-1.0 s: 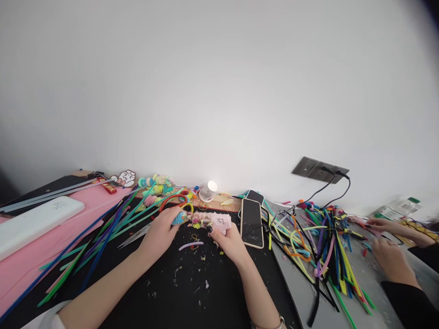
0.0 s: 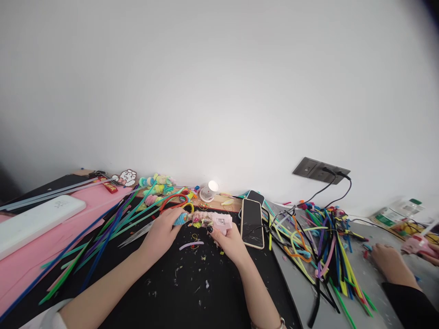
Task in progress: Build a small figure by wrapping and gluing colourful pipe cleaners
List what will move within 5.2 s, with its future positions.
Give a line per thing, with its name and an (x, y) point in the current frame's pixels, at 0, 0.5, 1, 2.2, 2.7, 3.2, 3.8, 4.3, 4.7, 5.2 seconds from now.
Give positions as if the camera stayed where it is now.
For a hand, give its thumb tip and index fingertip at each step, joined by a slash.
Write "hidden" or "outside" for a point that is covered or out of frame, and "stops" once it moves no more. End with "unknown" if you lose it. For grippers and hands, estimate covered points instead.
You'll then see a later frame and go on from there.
blue coiled pipe cleaner figure: (180, 219) (173, 214) (160, 208) (192, 224) (188, 221) (192, 223) (194, 225) (192, 224) (189, 225) (186, 227)
pink pipe cleaner with coiled end: hidden (197, 214) (191, 198) (232, 260) (236, 261) (227, 263) (222, 264) (221, 263) (220, 264) (219, 270)
pale pink hot glue gun: (215, 220) (221, 212) (208, 220) (206, 223) stops
left hand: (184, 219)/(189, 217) (181, 212)/(181, 214) (173, 203)/(175, 201) (197, 227)/(202, 218) (196, 221)/(195, 216) (199, 223)/(202, 223) (200, 225)/(204, 223) (199, 225)/(202, 221) (199, 225)/(200, 228) (199, 225)/(193, 232)
right hand: (209, 228)/(206, 226) (217, 221)/(214, 211) (217, 233)/(215, 216) (215, 226)/(218, 236) (219, 225)/(220, 235) (215, 225)/(213, 236) (211, 230)/(206, 235) (209, 232)/(203, 236) (205, 233)/(198, 235) (201, 237)/(195, 242)

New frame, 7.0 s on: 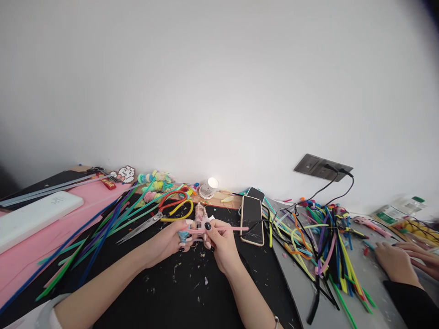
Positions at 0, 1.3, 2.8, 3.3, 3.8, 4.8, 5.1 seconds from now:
blue coiled pipe cleaner figure: (184, 235) (188, 242) (184, 245) (184, 225) (181, 220) stops
pink pipe cleaner with coiled end: (218, 229) (214, 225) (213, 227) (214, 222) (211, 214) (205, 197) (206, 198)
pale pink hot glue gun: (202, 219) (202, 219) (202, 219) (202, 219) (202, 219) (210, 215) (210, 214)
left hand: (192, 220)/(191, 234) (195, 225)/(199, 239) (196, 233)/(185, 251) (188, 210)/(190, 221) (186, 206)/(186, 215) (181, 204)/(187, 211) (183, 206)/(191, 214)
right hand: (206, 223)/(207, 237) (209, 220)/(209, 232) (203, 224)/(203, 234) (208, 221)/(206, 220) (200, 233)/(200, 211) (206, 223)/(204, 213) (205, 223)/(203, 212)

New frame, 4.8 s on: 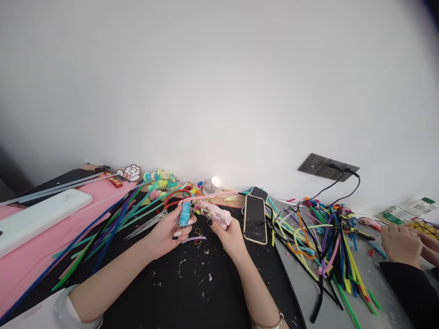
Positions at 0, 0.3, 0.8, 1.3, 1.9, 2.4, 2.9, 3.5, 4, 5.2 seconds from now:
blue coiled pipe cleaner figure: (185, 215) (186, 216) (186, 216) (186, 216) (184, 215) (183, 213) (182, 213) (183, 213) (191, 217) (197, 222)
pink pipe cleaner with coiled end: (209, 196) (211, 197) (211, 197) (211, 197) (210, 197) (209, 197) (207, 195) (204, 203) (220, 214) (224, 223)
left hand: (186, 203)/(192, 210) (189, 204)/(196, 213) (188, 204)/(192, 221) (188, 204)/(189, 228) (186, 203)/(188, 221) (185, 202)/(186, 221) (185, 204)/(190, 215) (186, 203)/(190, 216) (193, 208)/(198, 208) (197, 212)/(203, 217)

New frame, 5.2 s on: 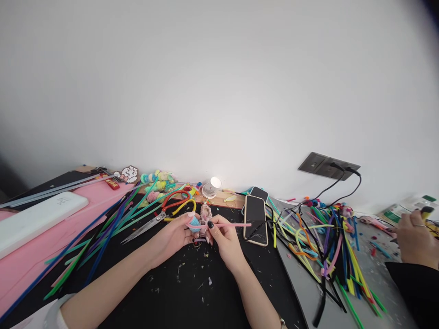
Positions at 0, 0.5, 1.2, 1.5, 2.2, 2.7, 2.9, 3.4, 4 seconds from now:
blue coiled pipe cleaner figure: (195, 224) (195, 231) (199, 242) (200, 232) (201, 232) (201, 241) (200, 243) (201, 238) (198, 234)
left hand: (194, 214)/(201, 219) (198, 220)/(198, 225) (199, 226)/(205, 235) (196, 218)/(205, 227) (198, 221)/(205, 222) (204, 230)/(208, 232) (205, 232)/(209, 236) (201, 224)/(208, 231) (202, 221)/(203, 224)
right hand: (209, 222)/(209, 232) (212, 220)/(212, 230) (214, 222)/(213, 232) (215, 220)/(214, 229) (214, 220)/(213, 229) (215, 220)/(213, 231) (214, 220)/(212, 231) (213, 221)/(213, 228) (215, 219)/(215, 225)

